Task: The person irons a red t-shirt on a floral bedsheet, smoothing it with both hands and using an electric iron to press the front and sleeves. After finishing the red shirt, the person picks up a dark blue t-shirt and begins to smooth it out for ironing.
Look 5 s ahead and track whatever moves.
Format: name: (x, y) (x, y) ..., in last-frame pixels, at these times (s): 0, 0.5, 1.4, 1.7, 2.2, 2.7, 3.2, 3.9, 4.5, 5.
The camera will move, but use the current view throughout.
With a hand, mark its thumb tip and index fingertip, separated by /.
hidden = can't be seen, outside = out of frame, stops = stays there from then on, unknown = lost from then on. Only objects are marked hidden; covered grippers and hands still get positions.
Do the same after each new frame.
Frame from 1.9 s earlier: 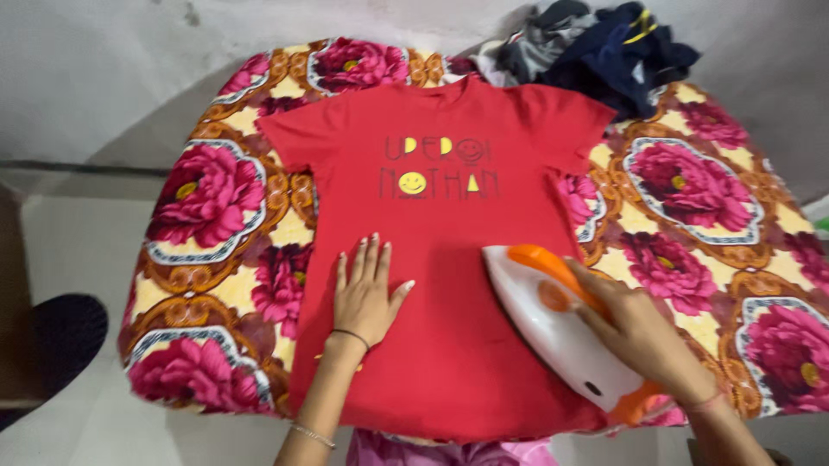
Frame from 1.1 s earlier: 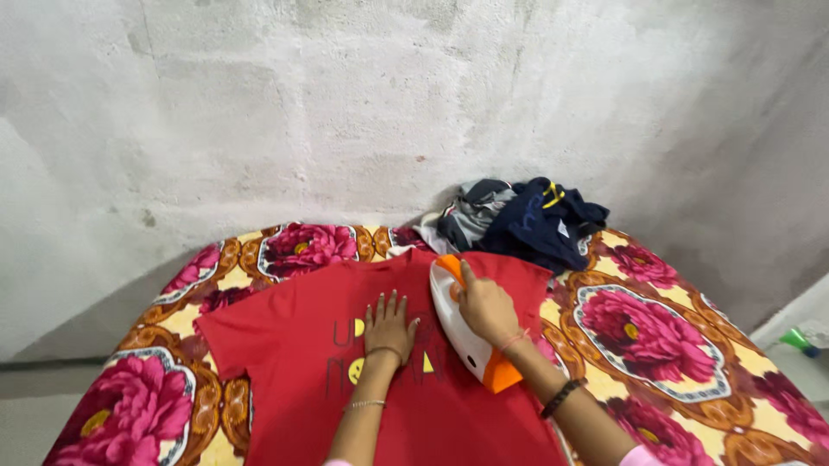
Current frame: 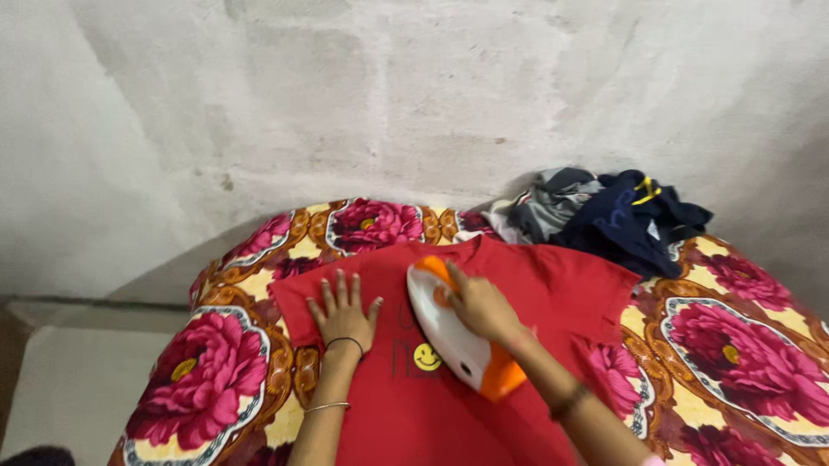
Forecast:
white and orange electric iron: (461, 326) (403, 308) (352, 305) (341, 297) (334, 296) (326, 311) (333, 296) (430, 299) (469, 305) (504, 294)
left hand: (378, 300)/(350, 273) (304, 320)/(270, 322) (301, 319)/(280, 298) (296, 322)/(270, 289) (291, 314)/(256, 292) (260, 314)/(232, 290) (291, 317)/(280, 294) (366, 311)/(339, 291) (399, 276)/(386, 256) (445, 266)/(440, 241)
right hand: (448, 293)/(452, 260) (386, 274)/(391, 241) (336, 282)/(326, 250) (309, 270)/(308, 240) (313, 270)/(301, 234) (301, 287)/(297, 254) (308, 268)/(311, 235) (419, 263)/(420, 233) (456, 269)/(465, 242) (491, 260)/(501, 233)

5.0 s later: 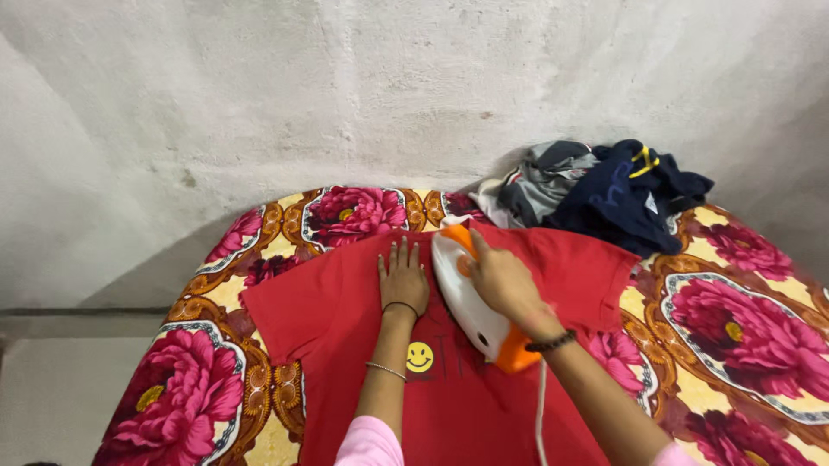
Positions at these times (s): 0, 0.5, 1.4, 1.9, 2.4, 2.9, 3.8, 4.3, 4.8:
white and orange electric iron: (483, 298) (509, 295) (624, 280) (661, 293) (695, 319) (566, 366) (418, 379) (389, 465) outside
left hand: (420, 268)/(413, 241) (444, 281)/(457, 267) (547, 296)/(546, 261) (580, 303)/(557, 264) (609, 332)/(573, 277) (482, 326)/(460, 288) (347, 363)/(316, 330) (311, 391)/(300, 355) outside/(288, 426)
right hand: (467, 262)/(477, 230) (501, 256)/(513, 228) (625, 269)/(615, 230) (662, 278)/(648, 238) (697, 300)/(676, 263) (562, 325)/(548, 283) (395, 332)/(390, 290) (358, 416)/(349, 367) outside

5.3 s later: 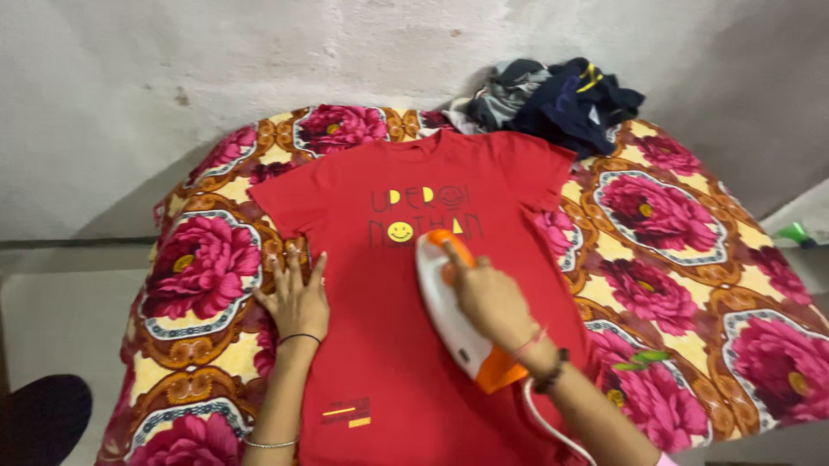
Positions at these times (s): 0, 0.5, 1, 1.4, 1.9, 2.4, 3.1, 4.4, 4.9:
white and orange electric iron: (466, 311) (604, 378) (609, 374) (611, 400) (611, 431) (534, 380) (423, 420) (586, 419) (608, 410)
left hand: (321, 285)/(323, 252) (504, 339)/(498, 304) (505, 337)/(499, 302) (503, 337)/(496, 303) (497, 333)/(490, 300) (459, 331)/(446, 290) (316, 397)/(293, 362) (495, 373)/(483, 333) (500, 379)/(485, 340)
right hand: (462, 279)/(454, 245) (602, 346)/(591, 299) (600, 336)/(593, 293) (607, 363)/(599, 319) (601, 394)/(588, 337) (520, 343)/(504, 296) (406, 391)/(370, 352) (582, 399)/(561, 351) (600, 388)/(584, 338)

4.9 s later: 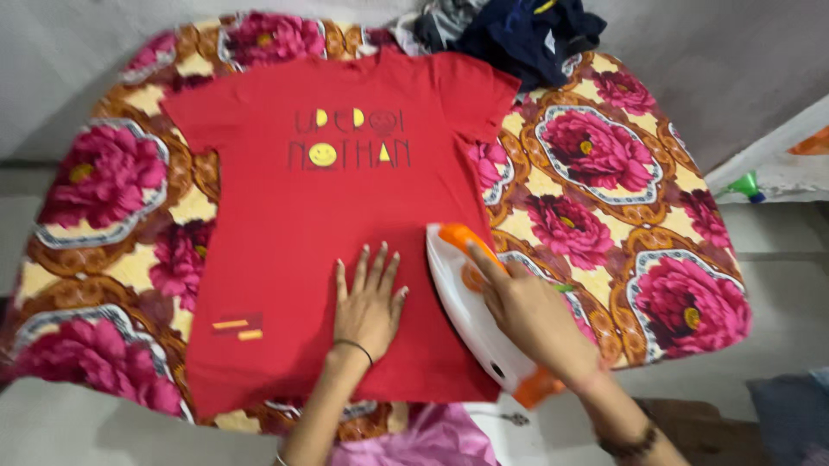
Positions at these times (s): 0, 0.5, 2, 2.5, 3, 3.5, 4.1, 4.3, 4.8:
white and orange electric iron: (490, 312) (480, 203) (361, 225) (315, 262) (323, 286) (280, 350) (288, 377) (354, 357) (525, 348)
left hand: (404, 291)/(392, 254) (420, 214)/(413, 184) (248, 227)/(228, 196) (229, 232)/(209, 202) (227, 283)/(206, 270) (209, 384)/(184, 396) (216, 401)/(201, 401) (204, 399)/(192, 402) (453, 315)/(454, 291)
right hand: (485, 292)/(475, 246) (469, 160)/(464, 125) (309, 189)/(294, 150) (262, 227)/(241, 187) (269, 261)/(248, 222) (223, 356)/(189, 310) (233, 425)/(190, 369) (336, 378)/(303, 335) (531, 340)/(528, 289)

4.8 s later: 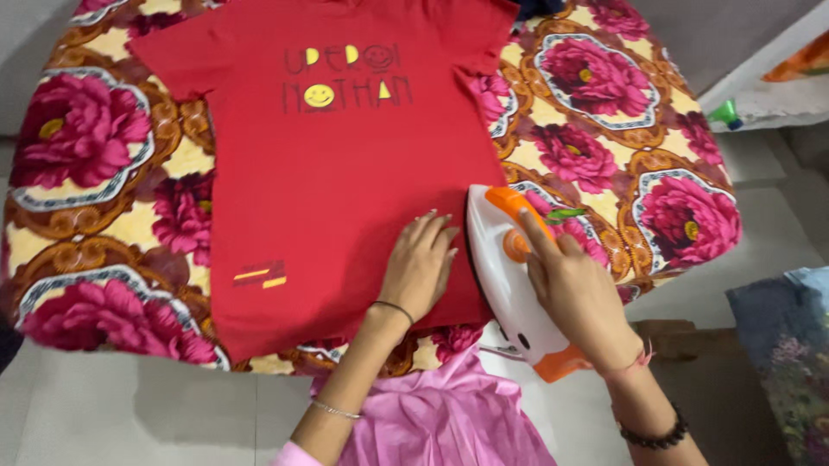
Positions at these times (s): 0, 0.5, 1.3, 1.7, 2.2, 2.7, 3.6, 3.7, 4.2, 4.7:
white and orange electric iron: (522, 281) (609, 250) (565, 149) (568, 140) stops
red t-shirt with smiley print: (352, 150) (352, 150) (352, 150) (352, 150) (365, 155) (364, 135) (361, 139) (361, 139) (377, 145) (372, 130)
left hand: (454, 250)/(454, 226) (523, 245)/(518, 197) (624, 189)/(615, 152) (535, 80)/(535, 48) (443, 54)/(436, 23) (400, 9)/(393, 1) (405, 37)/(389, 8) (397, 39)/(385, 9) (188, 71)/(149, 59) (222, 27)/(210, 31)
right hand: (532, 263)/(528, 214) (651, 221)/(667, 176) (603, 139)/(602, 118) (551, 26)/(552, 11) (496, 39)/(527, 34) outside (408, 23)/outside (399, 28)/outside (260, 85)/(253, 54) (263, 70)/(261, 45)

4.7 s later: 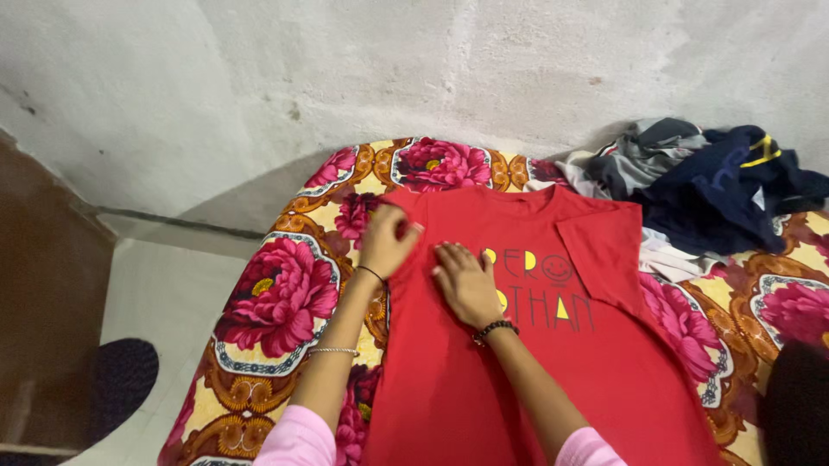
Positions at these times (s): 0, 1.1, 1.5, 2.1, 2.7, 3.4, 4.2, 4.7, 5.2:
white and orange electric iron: (803, 417) (803, 417) (803, 417) (803, 417) outside (608, 270) (607, 260) (575, 239) (573, 244)
red t-shirt with smiley print: (538, 362) (511, 360) stops
left hand: (415, 227)/(402, 226) (431, 223)/(430, 198) (455, 300)/(428, 256) outside/(800, 449) outside (578, 288)/(581, 253) (570, 298)/(571, 268) (559, 277)/(544, 244) (527, 264)/(520, 230)
right hand: (438, 269)/(443, 244) (502, 254)/(504, 242) (487, 296)/(497, 261) outside/(771, 423) outside (654, 255)/(687, 211) (641, 236)/(655, 194) (598, 216)/(608, 178) (588, 218)/(605, 177)

